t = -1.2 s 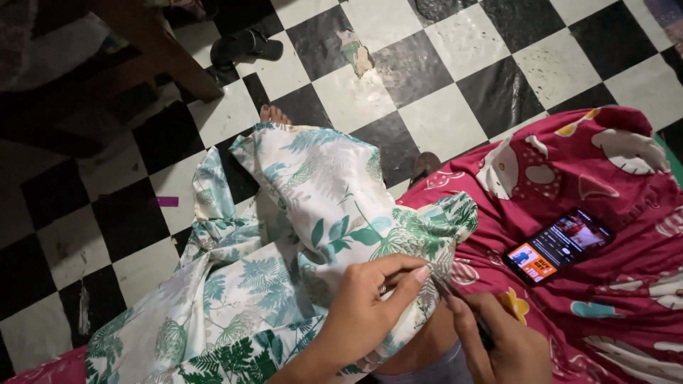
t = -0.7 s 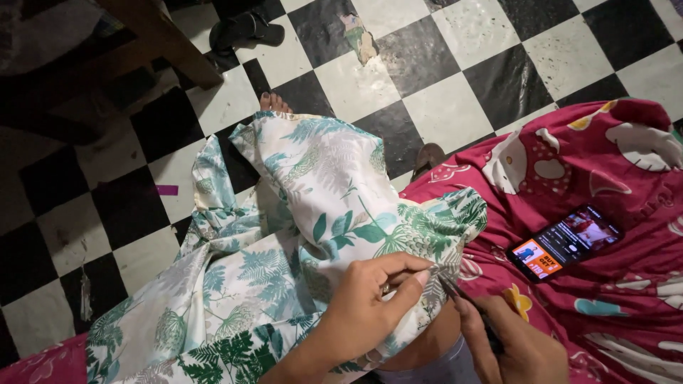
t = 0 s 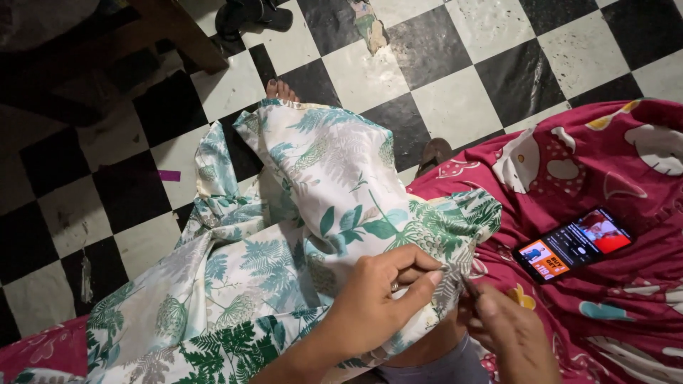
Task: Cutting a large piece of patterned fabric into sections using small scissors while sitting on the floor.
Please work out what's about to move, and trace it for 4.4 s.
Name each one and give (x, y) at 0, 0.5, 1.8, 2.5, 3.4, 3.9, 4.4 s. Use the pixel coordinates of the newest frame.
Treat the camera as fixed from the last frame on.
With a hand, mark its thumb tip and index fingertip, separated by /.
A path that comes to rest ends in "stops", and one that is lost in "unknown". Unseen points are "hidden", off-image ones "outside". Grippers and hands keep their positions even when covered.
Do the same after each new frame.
small dark scissors: (473, 292) (465, 297) (473, 301) (489, 297) (464, 307) stops
left hand: (435, 283)/(441, 278) (435, 283)/(441, 284) (437, 286)/(447, 276) (437, 288)/(448, 280) (422, 291)/(435, 282) stops
right hand: (487, 298)/(464, 291) (477, 310)/(471, 339) (492, 299)/(474, 344) (502, 285)/(486, 328) (476, 302)/(467, 346) (475, 302)/(468, 339) (484, 305)/(474, 345)

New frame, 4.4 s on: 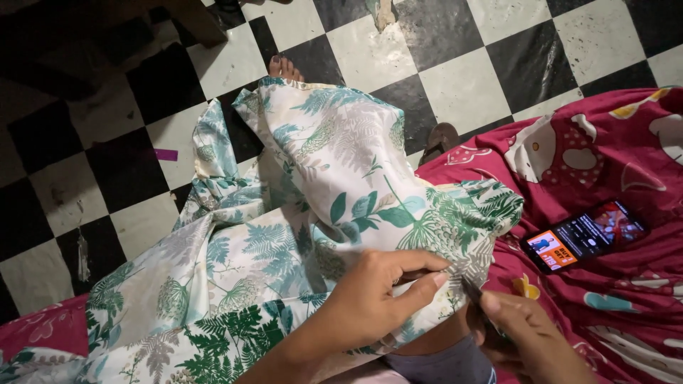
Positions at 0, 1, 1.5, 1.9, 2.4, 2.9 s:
small dark scissors: (475, 295) (476, 294) (470, 291) (469, 304) (464, 302) (462, 301)
right hand: (492, 297)/(479, 337) (491, 294)/(477, 339) (487, 291)/(471, 333) (486, 305)/(473, 345) (480, 299)/(470, 343) (475, 298)/(465, 340)

